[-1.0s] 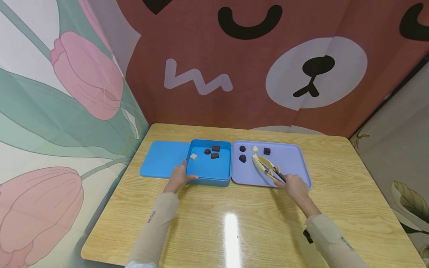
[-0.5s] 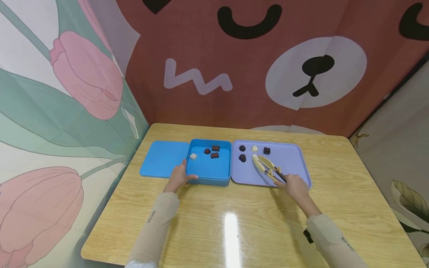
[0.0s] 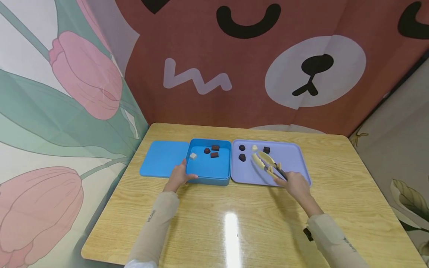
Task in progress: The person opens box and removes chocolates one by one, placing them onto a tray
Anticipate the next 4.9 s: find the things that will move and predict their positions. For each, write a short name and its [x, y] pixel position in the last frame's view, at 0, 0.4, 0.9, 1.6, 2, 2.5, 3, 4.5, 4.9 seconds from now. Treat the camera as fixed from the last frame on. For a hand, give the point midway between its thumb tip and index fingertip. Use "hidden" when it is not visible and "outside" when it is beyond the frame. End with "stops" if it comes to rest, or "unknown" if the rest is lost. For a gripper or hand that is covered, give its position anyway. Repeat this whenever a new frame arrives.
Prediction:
cream tongs with black handle: [269, 167] [266, 164] [259, 164] [248, 163] [239, 162] [232, 162] [228, 160] [225, 158] [224, 157]
right hand: [283, 182] [278, 180] [269, 178] [259, 174] [252, 177] [244, 177] [239, 173] [236, 168] [235, 167]

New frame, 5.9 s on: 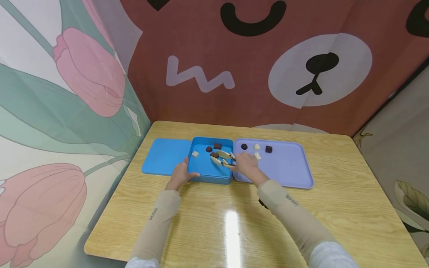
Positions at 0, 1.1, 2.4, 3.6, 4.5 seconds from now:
cream tongs with black handle: [225, 159] [224, 161] [235, 161] [255, 163] [280, 168]
brown rectangular chocolate: [214, 155] [211, 153] [218, 148] [239, 146] [265, 150]
right hand: [237, 170] [236, 173] [246, 175] [267, 178] [292, 185]

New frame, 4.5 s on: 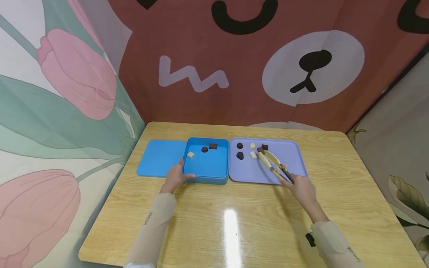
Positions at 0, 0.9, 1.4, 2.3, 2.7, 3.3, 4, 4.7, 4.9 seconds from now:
cream tongs with black handle: [276, 167] [280, 170] [280, 170] [281, 172] [281, 170] [274, 168] [263, 166] [253, 164] [250, 164]
brown rectangular chocolate: [260, 150] [265, 155] stops
right hand: [287, 184] [293, 188] [293, 188] [294, 191] [294, 189] [283, 183] [273, 176] [264, 175] [261, 174]

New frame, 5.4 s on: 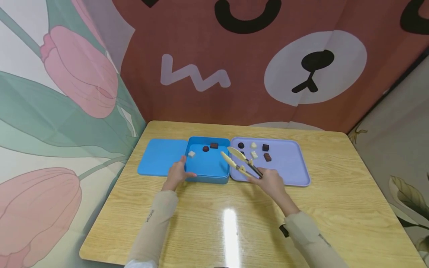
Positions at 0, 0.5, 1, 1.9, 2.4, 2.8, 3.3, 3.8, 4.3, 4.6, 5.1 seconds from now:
cream tongs with black handle: [242, 164] [234, 163] [233, 164] [233, 164] [231, 163] [224, 158] [220, 157] [218, 157] stops
right hand: [253, 177] [245, 178] [244, 179] [242, 176] [242, 177] [237, 174] [231, 171] [228, 168] [226, 168] stops

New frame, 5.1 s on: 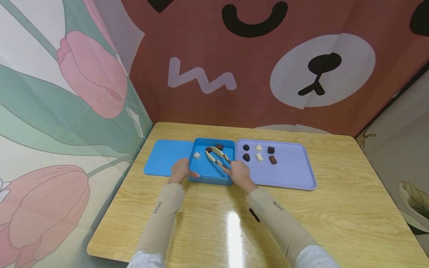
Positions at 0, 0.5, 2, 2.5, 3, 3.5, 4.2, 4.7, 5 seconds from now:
cream tongs with black handle: [220, 159] [220, 159] [234, 160] [246, 162] [256, 168] [262, 175] [265, 181] stops
round brown chocolate: [208, 150] [208, 149] [217, 145] [229, 145] [237, 151] [243, 158] [246, 166] stops
right hand: [229, 172] [230, 172] [243, 169] [256, 174] [265, 180] [274, 191] [276, 195] stops

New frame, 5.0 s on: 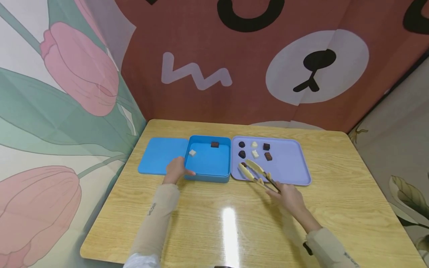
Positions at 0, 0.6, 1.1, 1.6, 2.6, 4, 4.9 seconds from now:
cream tongs with black handle: [260, 176] [254, 170] [242, 166] [231, 165] [211, 160] [207, 158] [210, 158]
right hand: [274, 193] [266, 186] [255, 181] [243, 179] [225, 172] [219, 170] [223, 170]

